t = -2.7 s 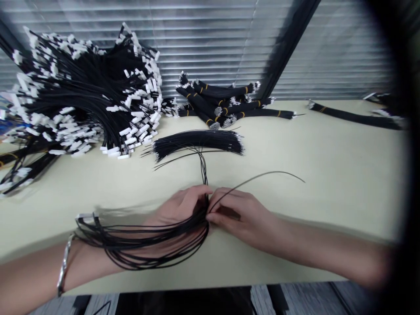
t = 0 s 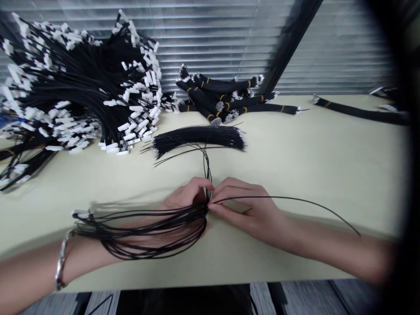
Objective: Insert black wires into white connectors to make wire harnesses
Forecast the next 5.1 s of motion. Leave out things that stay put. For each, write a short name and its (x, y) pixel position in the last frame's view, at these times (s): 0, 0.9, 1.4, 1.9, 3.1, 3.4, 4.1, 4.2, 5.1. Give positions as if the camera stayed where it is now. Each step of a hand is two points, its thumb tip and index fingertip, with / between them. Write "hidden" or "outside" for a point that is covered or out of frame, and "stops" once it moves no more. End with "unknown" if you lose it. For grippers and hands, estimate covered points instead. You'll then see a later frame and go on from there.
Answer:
single black wire: (289, 199) (255, 185) (270, 192) hidden hidden hidden hidden hidden hidden
single black wire: hidden hidden hidden hidden (204, 172) (210, 161) (211, 158) (213, 158) (237, 157)
right hand: (211, 207)/(209, 211) (213, 207)/(206, 211) (210, 212)/(209, 216) (219, 176)/(214, 174) (230, 209)/(231, 210) (211, 209)/(219, 210) (212, 212)/(221, 216) stops

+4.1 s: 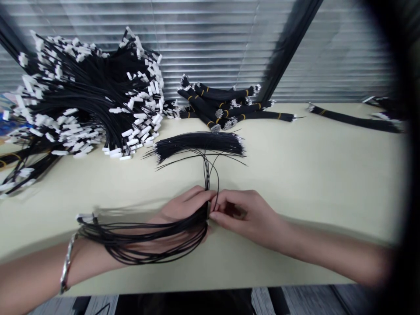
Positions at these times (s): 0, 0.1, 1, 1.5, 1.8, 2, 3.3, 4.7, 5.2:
single black wire: (211, 164) (213, 164) (236, 163) (238, 163) (238, 163) (238, 163) (234, 162) (240, 182) (236, 181)

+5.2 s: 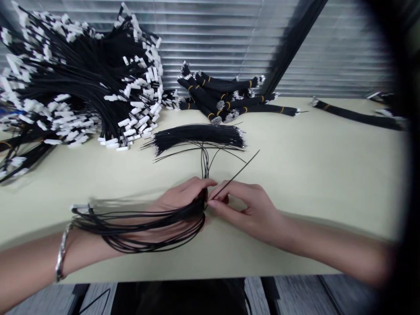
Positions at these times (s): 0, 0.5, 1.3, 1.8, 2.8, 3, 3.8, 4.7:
single black wire: (236, 174) (236, 178) (259, 190) hidden hidden hidden hidden hidden
single black wire: hidden hidden hidden hidden (218, 151) (220, 172) (263, 183) (271, 203)
right hand: (212, 204)/(215, 210) (209, 208)/(210, 211) (206, 209)/(206, 214) (229, 163)/(225, 161) (233, 182)/(229, 188) (218, 219)/(215, 223) (212, 208)/(207, 210) (209, 210)/(206, 214)

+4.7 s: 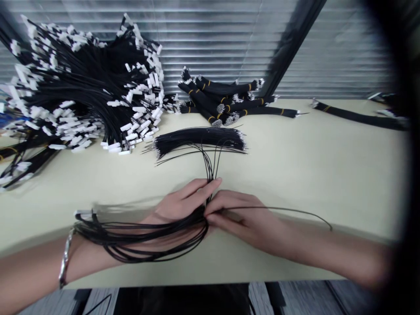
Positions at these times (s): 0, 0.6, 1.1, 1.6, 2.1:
wide black wire harness with white connectors: (156, 232) (81, 167) hidden (230, 229) (233, 192)
left hand: (205, 216)/(221, 182) (166, 153)/(123, 95) (183, 170)/(188, 115) unknown
right hand: (210, 214)/(208, 218) (261, 141)/(208, 154) (274, 135)/(191, 161) unknown

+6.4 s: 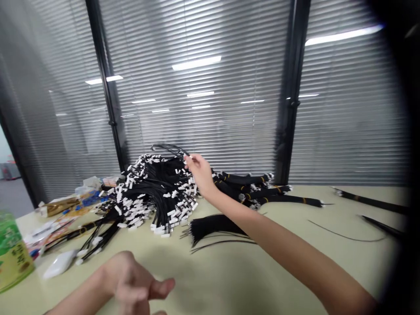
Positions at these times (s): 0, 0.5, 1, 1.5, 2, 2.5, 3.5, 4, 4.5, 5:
thin black wire harness with white connectors: (172, 149) (197, 266) (211, 244) (203, 239) (200, 227) (194, 227) (210, 239) (205, 244) (203, 246) (201, 246)
single black wire: hidden hidden hidden hidden hidden hidden hidden (222, 258) (232, 255) (237, 251)
right hand: (185, 160)/(183, 160) (252, 292)/(252, 293) outside/(256, 303) (253, 265)/(256, 286) (259, 269)/(257, 283) (266, 298)/outside (247, 274)/(250, 283) (266, 250)/(252, 243) (268, 242)/(264, 244) outside

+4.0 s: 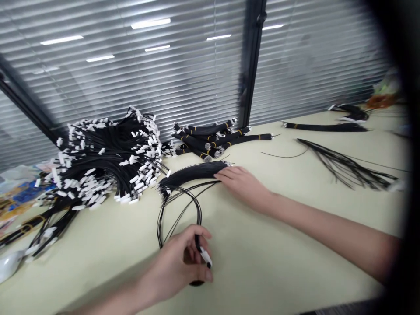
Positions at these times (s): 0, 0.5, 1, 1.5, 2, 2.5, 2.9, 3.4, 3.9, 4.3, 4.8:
thin black wire harness with white connectors: (169, 199) (168, 202) (165, 203) (162, 206) (162, 208) (164, 212) stops
single black wire: (187, 206) (194, 200) (197, 197) (191, 189) (194, 189) (190, 204) (192, 208) (193, 210) (272, 202) (285, 249) (286, 260)
left hand: (210, 276)/(211, 243) (211, 272)/(210, 243) (213, 266)/(207, 243) (208, 264)/(207, 233) (208, 256)/(200, 237) (214, 279)/(204, 250) (212, 286)/(203, 248) (210, 287)/(201, 250) (214, 286)/(204, 250) stops
right hand: (226, 186)/(215, 184) (227, 179)/(224, 182) (205, 252)/(207, 244) (214, 212)/(214, 212) (215, 214)/(215, 214) (209, 254)/(211, 248) (208, 262)/(211, 255) (206, 268)/(210, 259) (221, 226)/(224, 228) (209, 257)/(211, 263) (209, 266)/(210, 268)

